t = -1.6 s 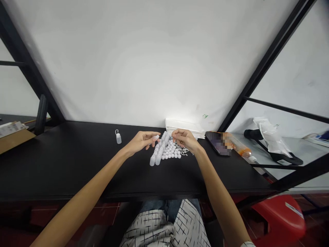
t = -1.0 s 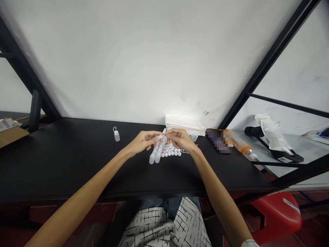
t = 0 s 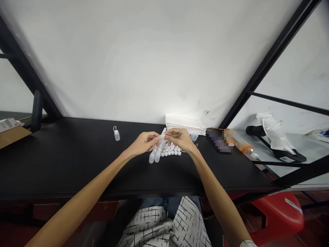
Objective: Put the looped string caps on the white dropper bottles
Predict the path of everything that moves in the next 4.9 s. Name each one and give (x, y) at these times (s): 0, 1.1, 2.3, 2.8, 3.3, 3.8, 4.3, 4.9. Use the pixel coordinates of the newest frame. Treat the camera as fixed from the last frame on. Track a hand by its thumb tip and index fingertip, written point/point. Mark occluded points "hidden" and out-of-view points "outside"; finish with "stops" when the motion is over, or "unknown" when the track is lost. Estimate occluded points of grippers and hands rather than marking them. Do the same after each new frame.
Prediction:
left hand: (163, 138)/(162, 142) (162, 136)/(155, 144) (160, 133)/(151, 146) (157, 130)/(159, 137) (161, 138)/(161, 137) (161, 138)/(161, 139) (161, 135)/(157, 143) (161, 133)/(157, 142)
right hand: (164, 137)/(164, 136) (163, 139)/(162, 139) (160, 144)/(162, 141) (162, 140)/(163, 138) (166, 137)/(165, 139) (166, 139)/(166, 139) stops

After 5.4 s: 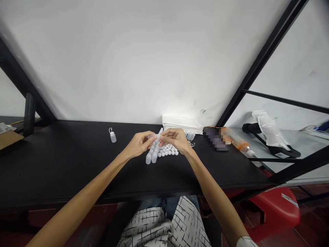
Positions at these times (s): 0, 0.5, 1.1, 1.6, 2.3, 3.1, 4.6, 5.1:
white dropper bottle: (153, 137) (152, 136) (151, 134) (148, 132) (141, 129) (145, 135) (161, 124) (162, 127)
white string loop: (159, 134) (158, 133) (155, 130) (153, 129) (148, 127) (151, 133) (164, 118) (162, 119)
small white screw cap: hidden hidden hidden (177, 153) (176, 151) (157, 130) (167, 122) (165, 125)
left hand: (157, 138)/(158, 140) (157, 138)/(158, 134) (154, 134)/(155, 133) (153, 133)/(156, 129) (151, 131)/(149, 128) (155, 135)/(154, 138) (163, 126)/(169, 121) (161, 129)/(167, 123)
right hand: (159, 139)/(159, 137) (159, 137)/(159, 135) (166, 130)/(163, 129) (176, 151)/(179, 152) (178, 155)/(177, 152) (157, 133)/(156, 130) (167, 121)/(166, 123) (165, 120)/(165, 128)

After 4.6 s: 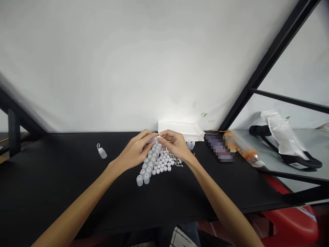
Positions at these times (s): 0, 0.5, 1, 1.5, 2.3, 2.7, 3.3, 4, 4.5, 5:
white dropper bottle: (152, 141) (153, 143) (153, 143) (150, 145) (146, 150) (146, 149) (146, 150) (147, 148) stops
small white screw cap: (159, 138) (158, 139) (158, 139) (156, 143) (152, 148) (153, 148) stops
left hand: (154, 143)/(161, 137) (153, 144)/(159, 138) (152, 144)/(158, 139) (156, 146)/(158, 139) (150, 153)/(152, 146) (149, 150)/(153, 142) (150, 153)/(153, 143) (151, 150)/(154, 144) stops
right hand: (158, 138)/(157, 139) (158, 134)/(158, 143) (158, 139)/(158, 144) (156, 141)/(159, 145) (152, 147)/(155, 153) (153, 146)/(154, 151) (152, 150)/(158, 141) (153, 151)/(155, 147) (154, 148)/(159, 155) (154, 154)/(156, 149)

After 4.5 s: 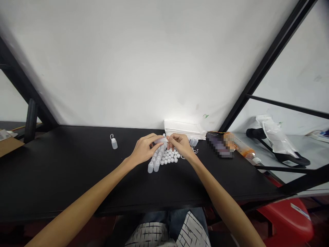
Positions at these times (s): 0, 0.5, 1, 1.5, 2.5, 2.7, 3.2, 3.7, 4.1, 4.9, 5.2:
right hand: (166, 137)/(169, 144) (166, 142)/(167, 139) (168, 140)/(167, 143) (166, 142)/(167, 143) (165, 143)/(164, 146) (164, 143)/(164, 145) (168, 138)/(167, 140) (170, 138)/(165, 137) (169, 140)/(168, 139) stops

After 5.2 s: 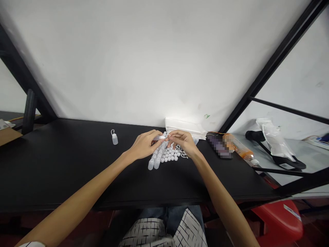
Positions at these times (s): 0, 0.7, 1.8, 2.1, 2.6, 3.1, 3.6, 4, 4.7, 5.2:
white dropper bottle: (158, 138) (159, 138) (159, 138) (160, 138) (160, 138) (155, 132) (118, 151) (120, 144) (117, 139) (114, 137)
white string loop: (167, 136) (167, 136) (168, 136) (167, 136) (167, 136) (163, 128) (123, 145) (121, 138) (119, 133) (114, 131)
small white screw cap: (163, 137) (163, 137) (164, 137) (164, 137) (164, 137) (159, 130) (121, 149) (121, 141) (118, 136) (114, 134)
left hand: (162, 140)/(162, 138) (163, 139)/(163, 138) (163, 139)/(162, 138) (163, 139)/(163, 138) (165, 138)/(164, 139) (159, 135)/(160, 129) (123, 152)/(119, 151) (124, 145)/(120, 146) (123, 141)/(113, 148) (119, 141)/(111, 147)
right hand: (170, 138)/(168, 137) (170, 137)/(168, 137) (170, 138)/(168, 137) (168, 138)/(168, 138) (166, 138)/(166, 138) (177, 131)/(175, 127) (178, 131)/(177, 134) (177, 133)/(176, 136) (170, 139)/(169, 143) (180, 132)/(179, 135)

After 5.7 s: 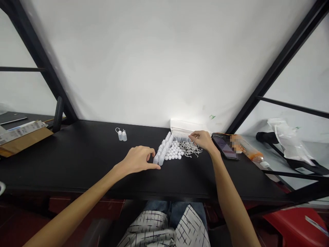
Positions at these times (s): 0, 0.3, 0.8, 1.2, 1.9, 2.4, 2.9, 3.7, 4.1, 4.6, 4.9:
white dropper bottle: (156, 160) (156, 160) (151, 139) (156, 132) (163, 139) (162, 138) (163, 138) (161, 134) stops
translucent needle nozzle tip: hidden hidden (195, 142) (196, 137) (174, 129) (167, 133) (167, 132) (165, 130) stops
left hand: (160, 165)/(152, 158) (157, 163)/(152, 162) (152, 142)/(150, 143) (158, 135)/(156, 136) (167, 140)/(160, 144) (168, 137)/(161, 143) (168, 137)/(161, 143) (165, 133)/(166, 127) (164, 132)/(165, 130) (164, 131)/(162, 130) (164, 130)/(163, 132)
right hand: (189, 136)/(189, 139) (190, 144)/(192, 145) (195, 145)/(196, 146) (196, 138)/(195, 137) (173, 128)/(174, 128) (168, 135)/(167, 134) (168, 133)/(166, 134) (168, 132)/(165, 130) stops

